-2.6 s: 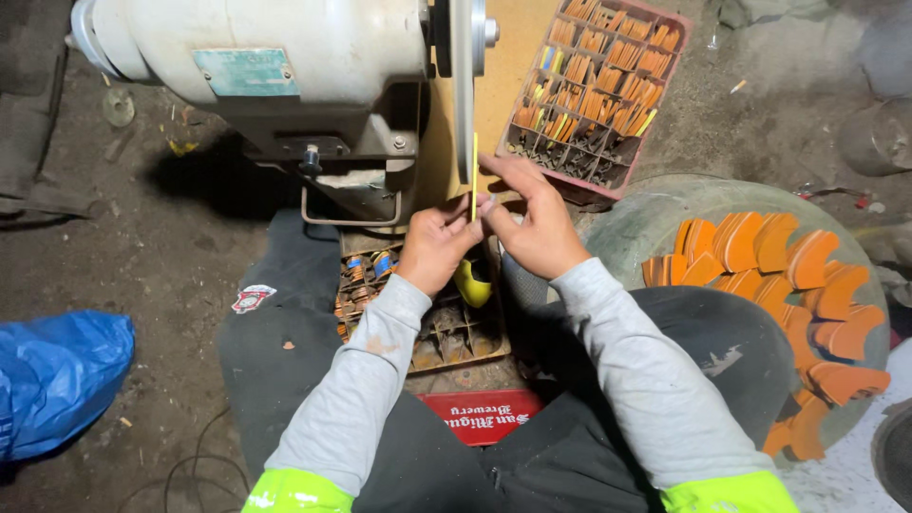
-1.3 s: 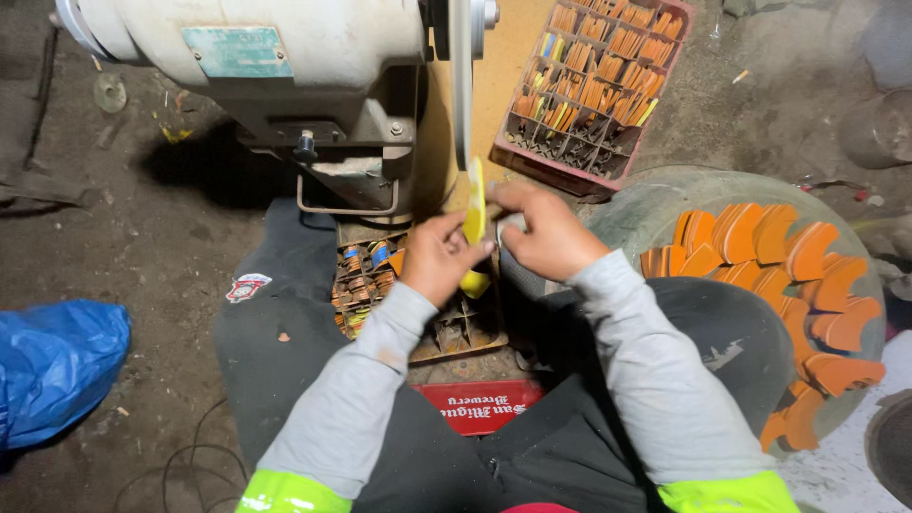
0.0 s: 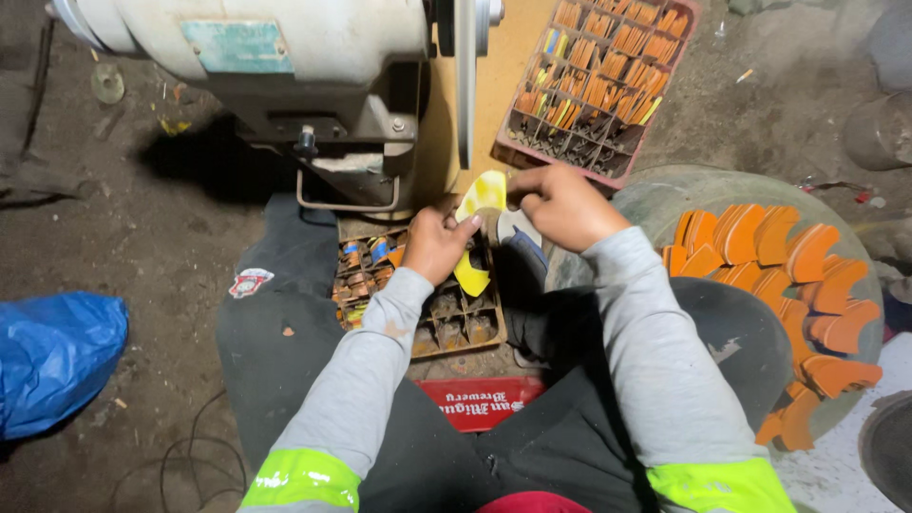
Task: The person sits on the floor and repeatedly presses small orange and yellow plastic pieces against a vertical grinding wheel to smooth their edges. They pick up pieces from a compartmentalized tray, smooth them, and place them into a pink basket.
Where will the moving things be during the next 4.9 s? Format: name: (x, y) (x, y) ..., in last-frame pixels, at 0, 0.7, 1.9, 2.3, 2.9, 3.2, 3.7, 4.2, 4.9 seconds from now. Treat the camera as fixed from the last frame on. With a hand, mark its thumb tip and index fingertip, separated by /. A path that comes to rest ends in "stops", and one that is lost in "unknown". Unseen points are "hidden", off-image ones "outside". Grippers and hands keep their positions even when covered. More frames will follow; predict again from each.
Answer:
curved yellow plastic piece: (483, 194) (481, 169) (469, 137) (475, 226) (496, 182) (482, 153) (471, 228) (421, 235) (415, 240)
left hand: (481, 223)/(474, 206) (485, 206)/(489, 206) (472, 183)/(474, 193) (462, 260)/(457, 240) (497, 242)/(481, 194) (486, 204)/(491, 185) (467, 263)/(457, 224) (418, 256)/(409, 228) (421, 253)/(397, 229)
right hand: (529, 206)/(497, 192) (516, 191)/(491, 168) (502, 166)/(477, 136) (530, 235)/(509, 229) (494, 207)/(514, 192) (508, 173)/(486, 137) (500, 226)/(498, 222) (486, 229)/(497, 223) (473, 294)/(480, 267)

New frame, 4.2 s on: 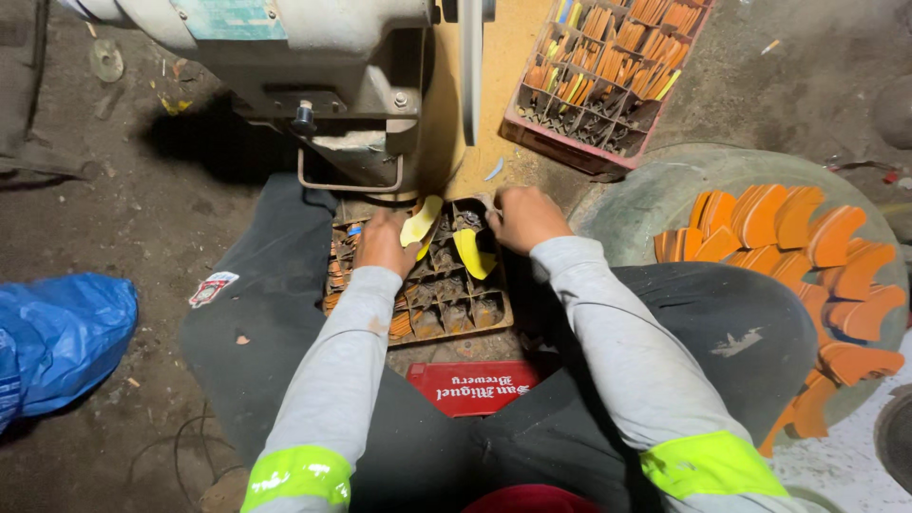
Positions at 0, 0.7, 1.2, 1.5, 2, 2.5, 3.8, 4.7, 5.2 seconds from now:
curved yellow plastic piece: (422, 221) (415, 226) (417, 217) (411, 223) (398, 237) stops
curved yellow plastic piece: (472, 254) (461, 251) (458, 251) (447, 252) (509, 232) (491, 117) (475, 134) (482, 193) (468, 108)
left hand: (418, 243)/(409, 214) (422, 239)/(398, 215) (440, 242)/(422, 223) (449, 226)/(436, 218) (488, 248)/(507, 241) (484, 178)/(489, 164) (484, 186)/(486, 171) (490, 228)/(464, 178) (482, 168)/(488, 166)
right hand: (488, 215)/(500, 209) (476, 282)/(483, 254) (477, 280)/(475, 258) (455, 270)/(465, 238) (522, 186)/(518, 171) (507, 143)/(485, 107) (510, 155)/(491, 125) (509, 187)/(500, 160) (515, 149)/(484, 112)

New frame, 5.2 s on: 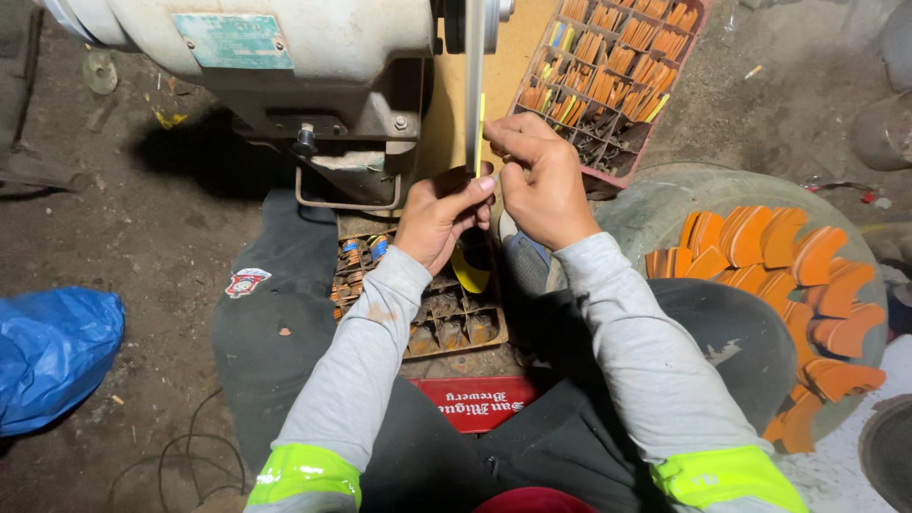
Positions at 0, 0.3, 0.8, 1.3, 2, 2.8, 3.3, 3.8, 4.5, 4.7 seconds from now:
curved yellow plastic piece: (480, 137) (480, 198) (479, 139) (488, 175) (473, 220) (479, 148) (476, 224) (472, 214) (471, 221) (437, 228)
left hand: (485, 185)/(491, 183) (488, 227)/(486, 205) (477, 188)/(485, 183) (491, 218)/(490, 201) (464, 241)/(455, 201) (486, 192)/(494, 182) (456, 251)/(455, 225) (456, 248)/(448, 222) (446, 225)/(451, 240) (429, 213)/(434, 213)
right hand: (518, 167)/(488, 131) (520, 205)/(489, 190) (505, 166)/(482, 138) (521, 188)/(500, 171) (509, 210)/(495, 204) (508, 167)/(487, 136) (517, 229)/(500, 214) (506, 202)/(503, 206) (495, 228)/(492, 215) (455, 247)/(460, 240)

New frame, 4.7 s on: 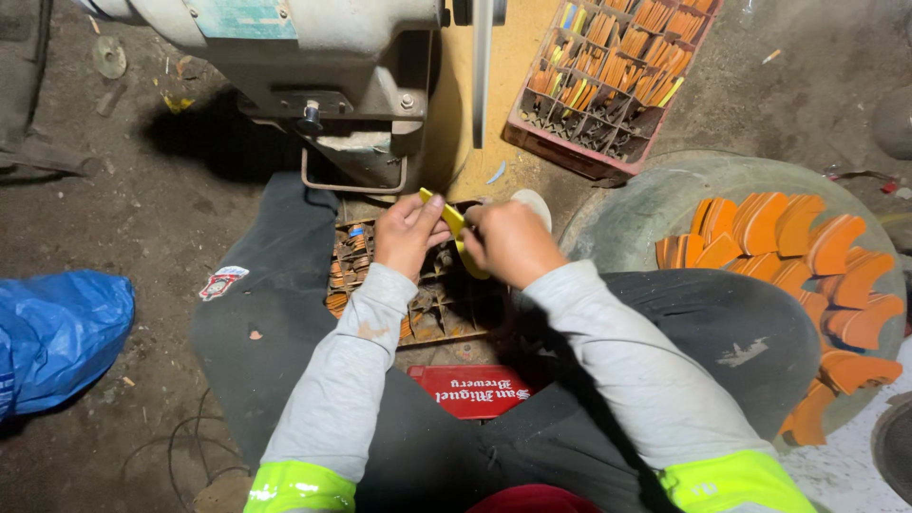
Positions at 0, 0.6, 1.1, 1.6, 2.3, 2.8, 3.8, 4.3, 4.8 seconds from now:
curved yellow plastic piece: (446, 214) (426, 216) (431, 211) hidden hidden hidden (414, 234) stops
curved yellow plastic piece: (472, 265) (466, 247) (470, 241) (502, 166) (497, 126) (499, 174) (515, 208) (501, 120) (504, 163)
left hand: (438, 199)/(443, 199) (428, 226)/(414, 200) (435, 223)/(419, 186) (481, 244)/(465, 203) (500, 188)/(501, 159) (498, 226)/(485, 183) (502, 235)/(474, 192) (503, 171)/(509, 170) (502, 204)/(502, 188)
right hand: (464, 234)/(470, 226) (478, 269)/(484, 246) (484, 273)/(481, 254) (498, 210)/(511, 174) (525, 151)/(507, 110) (535, 181)/(512, 148) (540, 213)/(526, 177) (527, 133)/(511, 110) (549, 179)/(519, 169)

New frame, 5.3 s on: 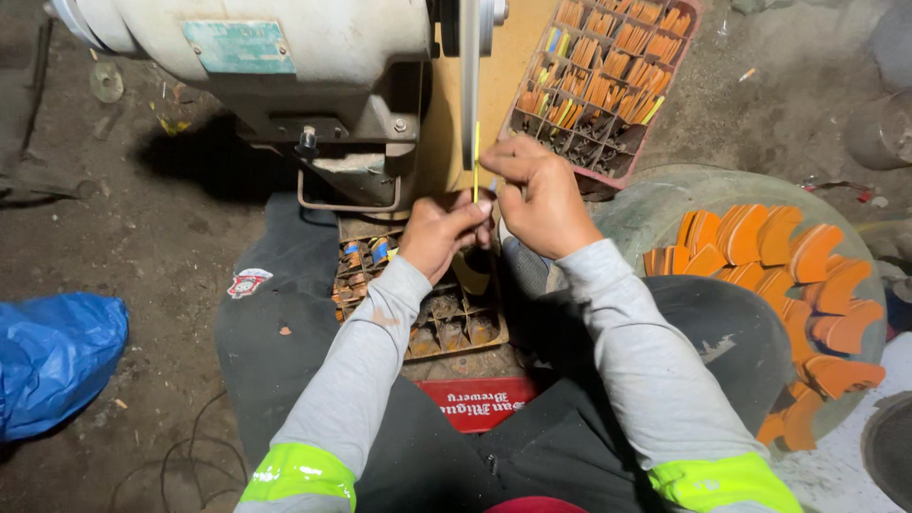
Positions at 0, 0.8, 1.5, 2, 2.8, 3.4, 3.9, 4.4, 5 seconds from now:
curved yellow plastic piece: (476, 162) (474, 168) (495, 178) (478, 138) (469, 232) (423, 247) (416, 253) (405, 261) (405, 261)
curved yellow plastic piece: (472, 275) (472, 275) (472, 275) (472, 275) (472, 275) (465, 268) (468, 257) (498, 202) (480, 163)
left hand: (484, 211)/(489, 208) (482, 216)/(484, 212) (499, 237)/(485, 205) (482, 190)/(484, 173) (470, 259)/(456, 228) (422, 274)/(408, 245) (448, 247)/(432, 232) (490, 243)/(502, 232) (480, 209)/(487, 194)
right hand: (514, 187)/(485, 159) (503, 198)/(480, 169) (495, 211)/(513, 186) (509, 173)/(485, 131) (486, 219)/(495, 218) (475, 272)/(485, 251) (470, 270)/(479, 251) (510, 195)/(524, 164) (496, 176)/(487, 151)

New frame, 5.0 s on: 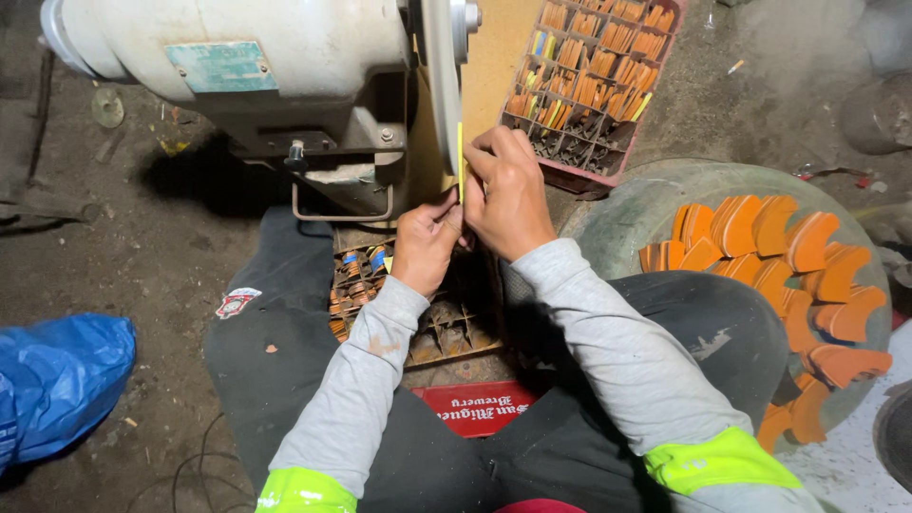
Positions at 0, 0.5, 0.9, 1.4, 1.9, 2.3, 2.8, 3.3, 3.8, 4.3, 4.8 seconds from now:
curved yellow plastic piece: (460, 162) (465, 161) (465, 194) (460, 161) (461, 158) (468, 196) (478, 205) (457, 137) (461, 184) (455, 201) (441, 225)
left hand: (465, 209)/(471, 193) (473, 208)/(478, 186) (472, 229)/(467, 202) (469, 209)/(474, 190) (474, 206)/(475, 184) (477, 239)/(473, 213) (487, 236)/(458, 191) (470, 183)/(481, 180) (473, 220)/(474, 197) (472, 231)/(470, 220) (452, 255)/(425, 216)
right hand: (475, 175)/(464, 150) (482, 178)/(474, 155) (493, 199)/(476, 179) (488, 181)/(469, 152) (488, 177)/(471, 144) (490, 224)/(478, 189) (505, 202)/(501, 177) (497, 159)/(470, 133) (501, 189)/(479, 180) (492, 213)/(467, 192) (495, 224)/(479, 205)

